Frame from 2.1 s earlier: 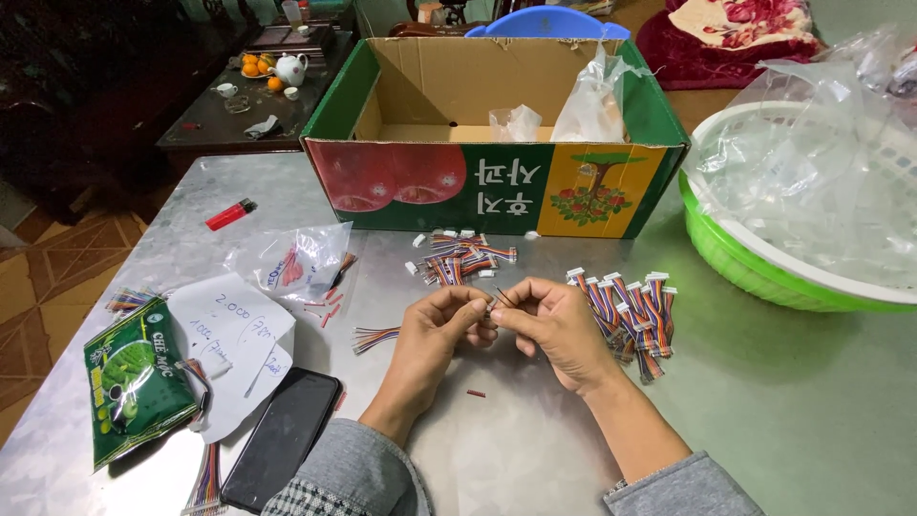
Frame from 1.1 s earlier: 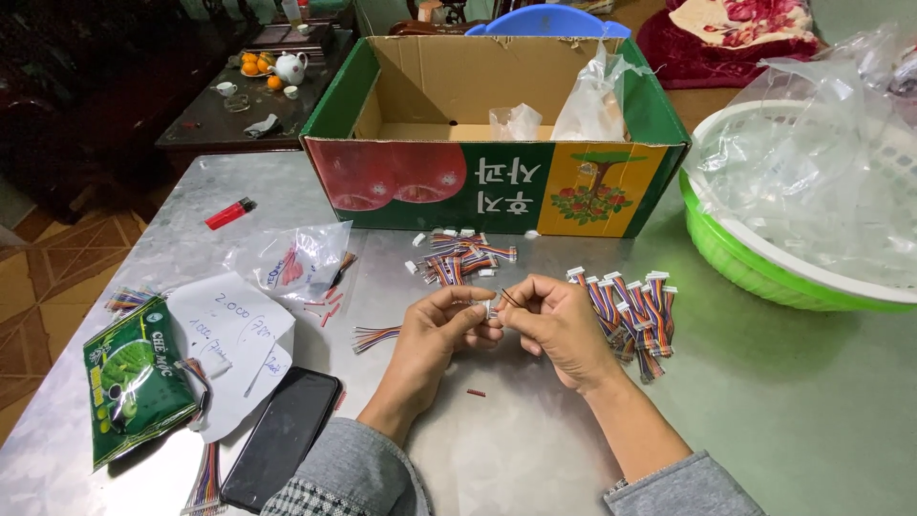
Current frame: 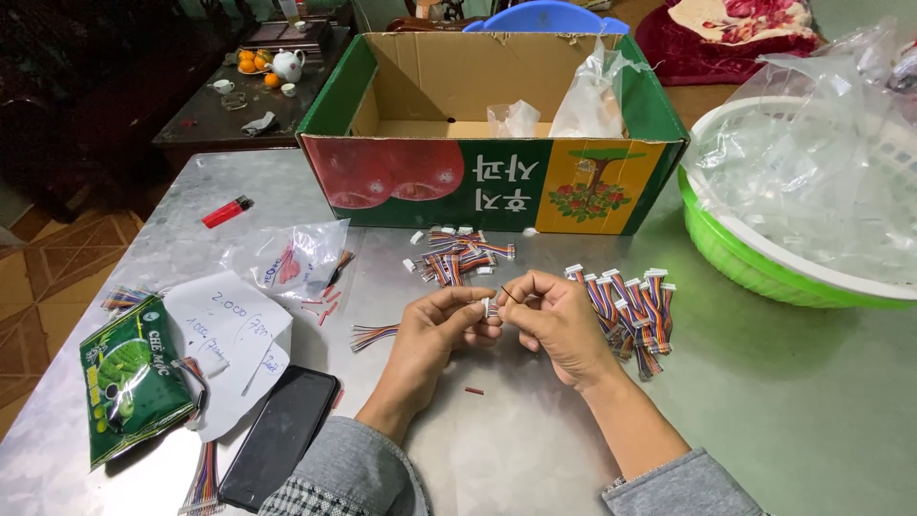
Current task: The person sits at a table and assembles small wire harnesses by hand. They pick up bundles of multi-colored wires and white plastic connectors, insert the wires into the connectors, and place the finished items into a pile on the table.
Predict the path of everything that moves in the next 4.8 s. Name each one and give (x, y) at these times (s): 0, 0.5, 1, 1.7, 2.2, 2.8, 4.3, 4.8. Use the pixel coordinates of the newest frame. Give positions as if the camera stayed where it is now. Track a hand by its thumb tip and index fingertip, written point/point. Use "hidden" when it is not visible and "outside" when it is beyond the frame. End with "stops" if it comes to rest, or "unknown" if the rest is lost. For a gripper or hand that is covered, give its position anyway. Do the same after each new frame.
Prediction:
multi-colored wire harness with white connector: (497, 305) (495, 307) (497, 312) (495, 314) (539, 339) (499, 350) stops
pile of loose multi-colored wire bundles: (458, 255) (458, 255) (458, 255) (458, 255) (458, 255) (443, 258) (456, 283) (452, 289)
left hand: (484, 307)/(492, 293) (482, 310)/(494, 296) (484, 312)/(496, 297) (484, 311)/(495, 298) (473, 307)/(469, 279) (458, 310)/(445, 323) (444, 310)/(435, 290) (438, 311)/(432, 287)
right hand: (496, 315)/(510, 313) (492, 315)/(504, 312) (501, 318)/(509, 316) (497, 320)/(503, 317) (534, 304)/(534, 300) (478, 249)/(456, 239) (465, 252)/(456, 258) (430, 242)/(411, 241)

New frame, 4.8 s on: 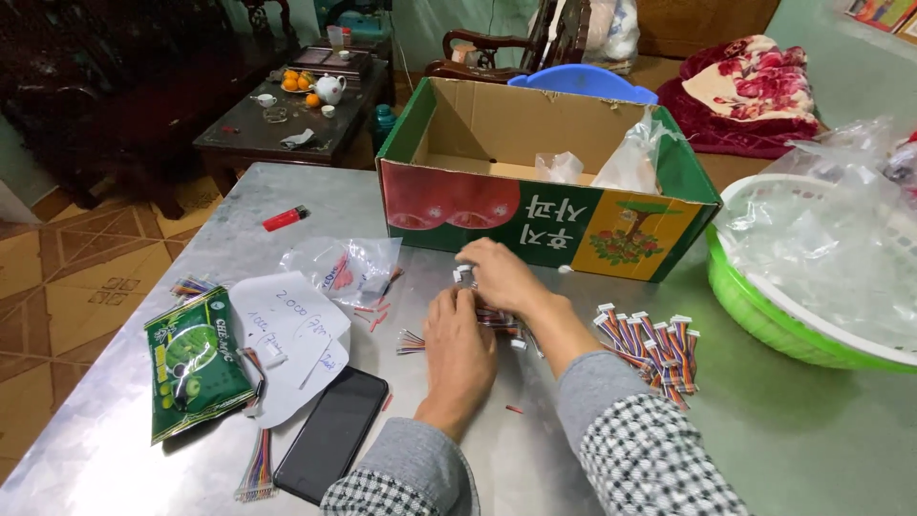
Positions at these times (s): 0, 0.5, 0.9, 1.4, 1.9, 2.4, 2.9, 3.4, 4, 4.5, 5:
multi-colored wire bundle: hidden (537, 339) (531, 343) (551, 342) (551, 329) (560, 332) (559, 334) (575, 326) (577, 319) (568, 318) (566, 327)
left hand: (482, 332)/(478, 310) (498, 327)/(491, 315) (508, 340)/(503, 337) (501, 336)/(496, 333) (542, 347)/(542, 352) (555, 354)/(544, 371) (548, 348)/(547, 363) (525, 325)/(532, 328) (511, 352)/(514, 343) (533, 327)/(537, 315) (529, 327)/(533, 319)
right hand: (479, 268)/(460, 266) (528, 289)/(519, 282) (537, 353)/(548, 365) (552, 353)/(555, 352) (547, 334)/(548, 335) (549, 337)/(553, 343) (560, 326)/(565, 335) (571, 313)/(567, 317) (567, 326)/(565, 327) (563, 329)/(561, 328) (550, 338)/(552, 333)

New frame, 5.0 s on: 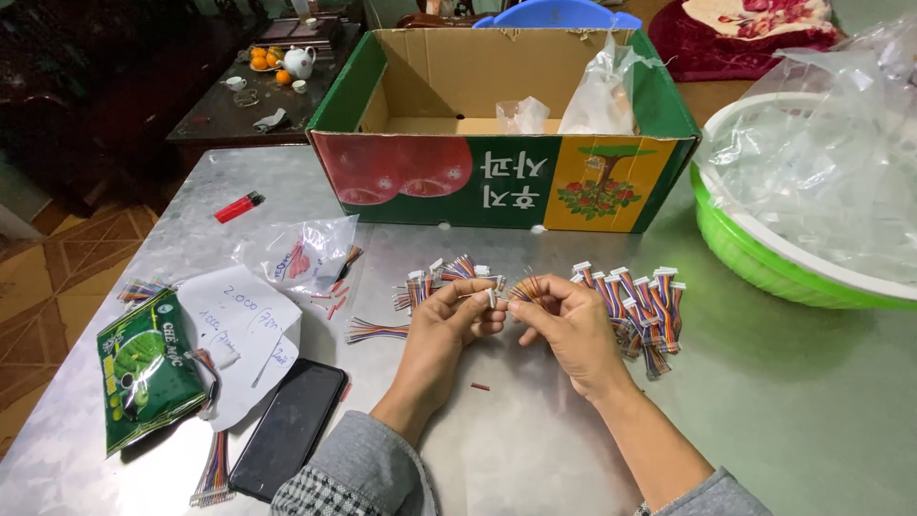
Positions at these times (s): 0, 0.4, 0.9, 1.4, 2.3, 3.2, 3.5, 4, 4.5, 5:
left hand: (486, 296)/(493, 286) (489, 299)/(495, 284) (491, 303)/(497, 297) (498, 298)/(502, 291) (500, 311)/(504, 288) (497, 312)/(501, 286) (494, 315)/(501, 292) (500, 304)/(504, 299) (502, 314)/(506, 287) (502, 317)/(508, 290)
right hand: (506, 306)/(510, 300) (504, 315)/(508, 312) (494, 329)/(504, 323) (509, 309)/(509, 310) (513, 308)/(519, 302) (500, 319)/(508, 312) (500, 317)/(505, 317) (502, 310)/(506, 306) (512, 314)/(522, 309) (508, 314)/(516, 311)

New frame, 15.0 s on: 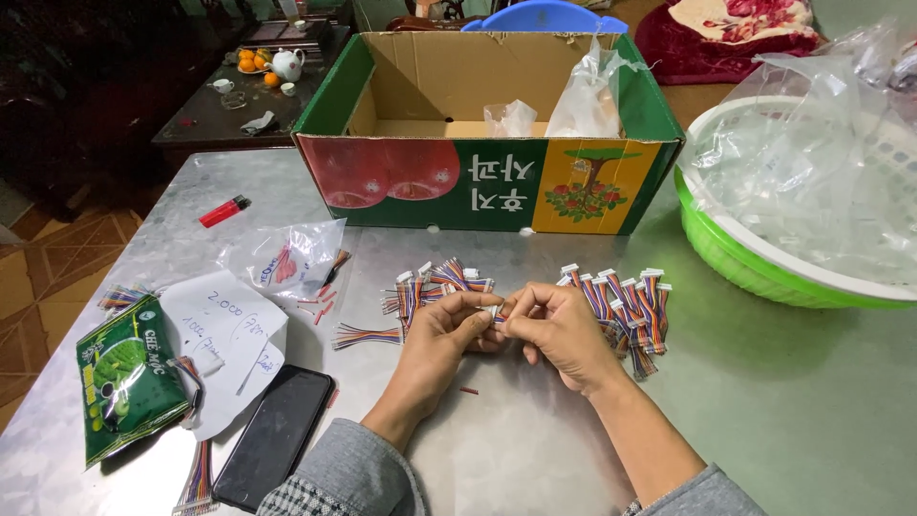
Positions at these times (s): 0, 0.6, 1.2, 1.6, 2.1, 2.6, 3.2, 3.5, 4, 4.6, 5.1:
multi-colored wire bundle: (499, 317) (554, 344) hidden hidden hidden hidden hidden hidden hidden hidden hidden
white plastic connector: (493, 311) (529, 313) hidden hidden hidden hidden hidden hidden hidden hidden hidden
multi-colored wire bundle: hidden hidden hidden hidden (502, 262) (492, 268) (505, 276) (519, 276) (502, 280) (522, 296) (518, 306)
pile of loose multi-colored wire bundles: (434, 284) (434, 284) (455, 302) (450, 295) (399, 296) (388, 300) (384, 301) (404, 305) stops
left hand: (491, 316)/(503, 300) (457, 295)/(453, 262) (455, 325)/(462, 293) (445, 320)/(451, 279) (470, 322)/(469, 300) (468, 320)/(469, 300) (459, 310)/(463, 295) (503, 320)/(494, 294) (497, 312)/(494, 306) (505, 330)/(510, 333) (512, 332)/(505, 353)
right hand: (499, 333)/(505, 327) (536, 305)/(540, 301) (506, 317)/(485, 285) (501, 307)/(489, 291) (524, 270)/(527, 270) (517, 276)/(513, 277) (528, 287)/(522, 286) (510, 300)/(516, 304) (501, 304)/(488, 313) (499, 307)/(503, 304) (505, 306)/(512, 316)

